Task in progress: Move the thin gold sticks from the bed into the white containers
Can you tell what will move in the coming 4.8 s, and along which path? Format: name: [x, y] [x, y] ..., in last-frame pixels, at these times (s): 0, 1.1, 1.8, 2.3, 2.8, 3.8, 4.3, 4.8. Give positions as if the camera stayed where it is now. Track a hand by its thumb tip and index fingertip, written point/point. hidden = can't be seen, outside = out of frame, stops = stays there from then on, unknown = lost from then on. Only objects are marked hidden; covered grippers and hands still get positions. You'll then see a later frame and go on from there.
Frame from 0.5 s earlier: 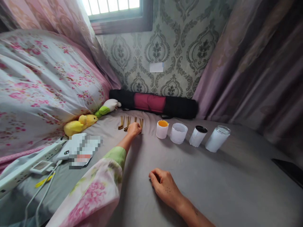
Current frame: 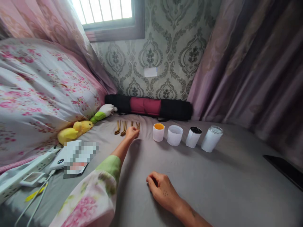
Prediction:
thin gold stick with bent tip: hidden [139, 135] [145, 140] [152, 143] [156, 141] [159, 141] [164, 141] [168, 144]
left hand: [140, 130]/[139, 132] [143, 143]/[143, 140] [148, 155]/[150, 149] [153, 161]/[156, 155] [155, 163]/[159, 157] [157, 164]/[160, 157] [160, 167]/[162, 158] [162, 168]/[164, 160]
right hand: [150, 178]/[148, 185] [149, 177]/[147, 183] [162, 165]/[159, 169] [162, 164]/[159, 167] [161, 167]/[158, 167] [160, 167]/[157, 167] [175, 161]/[172, 161] [172, 161]/[169, 157]

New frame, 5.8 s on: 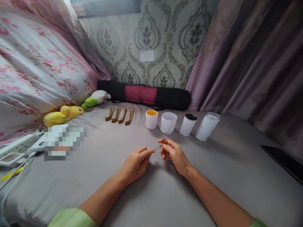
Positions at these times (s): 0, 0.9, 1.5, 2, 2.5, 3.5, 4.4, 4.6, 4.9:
thin gold stick with bent tip: [162, 141] [165, 141] [168, 139] [171, 142] [172, 143] [175, 145] [189, 141] [205, 133] [216, 128]
left hand: [150, 156]/[157, 151] [150, 158]/[155, 155] [155, 157]/[158, 155] [155, 158]/[159, 157] [156, 158]/[160, 157] [157, 157]/[160, 157] [151, 154]/[153, 153] [149, 153]/[152, 153] [147, 151]/[151, 152]
right hand: [163, 145]/[159, 142] [162, 143]/[160, 145] [165, 142]/[162, 145] [169, 143]/[166, 144] [178, 138]/[172, 140] [199, 132]/[191, 135] [214, 127]/[209, 130] [231, 118]/[226, 121] [245, 111]/[241, 116]

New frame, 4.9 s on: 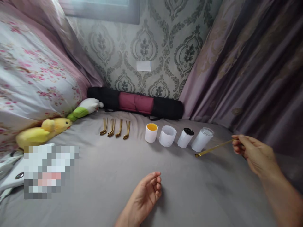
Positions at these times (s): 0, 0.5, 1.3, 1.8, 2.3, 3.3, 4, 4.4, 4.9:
thin gold stick with bent tip: [214, 148] [227, 136] [230, 123] [217, 128] [211, 131] stops
left hand: [156, 175]/[159, 174] [158, 176]/[160, 174] stops
right hand: [238, 136]/[234, 138] [255, 123]/[249, 125] [254, 108]/[245, 110] [235, 112]/[228, 114] [223, 118]/[218, 121] [211, 128]/[210, 128] [218, 127]/[216, 127] [226, 135]/[223, 135] [216, 151]/[214, 151]

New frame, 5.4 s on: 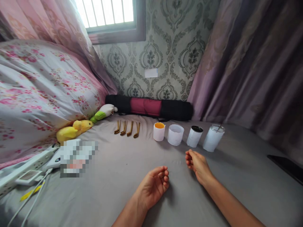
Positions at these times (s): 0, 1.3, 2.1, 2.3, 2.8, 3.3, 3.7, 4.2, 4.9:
left hand: [165, 169]/[166, 169] [153, 149]/[152, 149] [139, 135]/[137, 136] stops
right hand: [188, 151]/[187, 154] [184, 155]/[180, 160] stops

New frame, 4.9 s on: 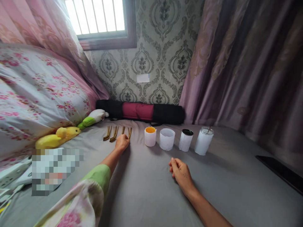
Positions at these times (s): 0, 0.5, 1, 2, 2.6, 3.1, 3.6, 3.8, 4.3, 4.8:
thin gold stick with bent tip: hidden hidden hidden hidden [131, 133] [135, 135] [137, 137] [138, 139] [144, 143] [154, 144]

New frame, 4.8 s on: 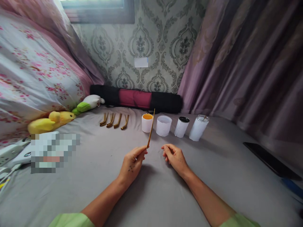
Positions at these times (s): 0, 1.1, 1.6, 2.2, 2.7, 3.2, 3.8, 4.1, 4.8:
thin gold stick with bent tip: [151, 129] [162, 142] [163, 143] [164, 144] [165, 143] [164, 145] [165, 144] [166, 144] [163, 149]
left hand: [146, 154]/[150, 148] [145, 160]/[153, 153] [145, 160]/[152, 155] [147, 156]/[151, 154] [148, 154]/[148, 152] [147, 154]/[150, 153] [150, 159]/[153, 156] stops
right hand: [165, 147]/[162, 150] [161, 150]/[157, 146] [161, 148]/[157, 147] [161, 148]/[157, 148] [162, 147]/[159, 147] [162, 147]/[160, 147] [163, 147]/[160, 148] [163, 147]/[161, 149] [180, 138]/[173, 140]

